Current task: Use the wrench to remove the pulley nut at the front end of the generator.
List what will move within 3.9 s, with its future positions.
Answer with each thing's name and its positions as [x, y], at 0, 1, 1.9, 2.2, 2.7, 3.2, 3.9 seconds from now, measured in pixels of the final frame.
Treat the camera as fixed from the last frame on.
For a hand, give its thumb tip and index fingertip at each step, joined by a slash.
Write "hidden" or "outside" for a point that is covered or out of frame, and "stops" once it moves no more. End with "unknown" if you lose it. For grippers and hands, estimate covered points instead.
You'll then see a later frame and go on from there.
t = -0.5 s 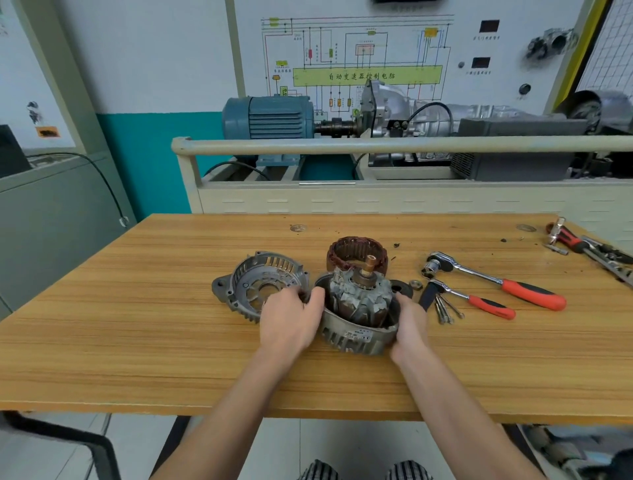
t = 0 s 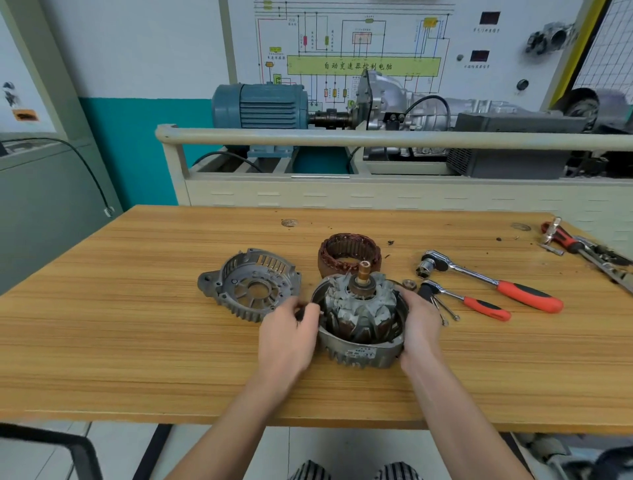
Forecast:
claw-pole generator rotor with shaft: [361, 303] [351, 300] [349, 297] [356, 279] [394, 280] [380, 300] [373, 297]
deep silver generator housing with label: [359, 338] [348, 344] [345, 342] [336, 331] [303, 321] [299, 320] [300, 311]
shallow gray slotted generator end cover: [255, 285] [255, 285] [255, 285] [255, 285] [237, 274] [231, 275] [226, 277]
left hand: [312, 302]/[316, 310] [300, 313]/[312, 318] [299, 308]/[304, 317] [292, 306]/[295, 306] [260, 301]/[264, 314] [253, 300]/[243, 311] [252, 289]/[226, 300]
right hand: [398, 292]/[381, 286] [392, 301]/[378, 285] [324, 299]/[356, 258] [337, 277]/[366, 240] [378, 281]/[404, 244] [361, 286]/[391, 266] [352, 284]/[397, 267]

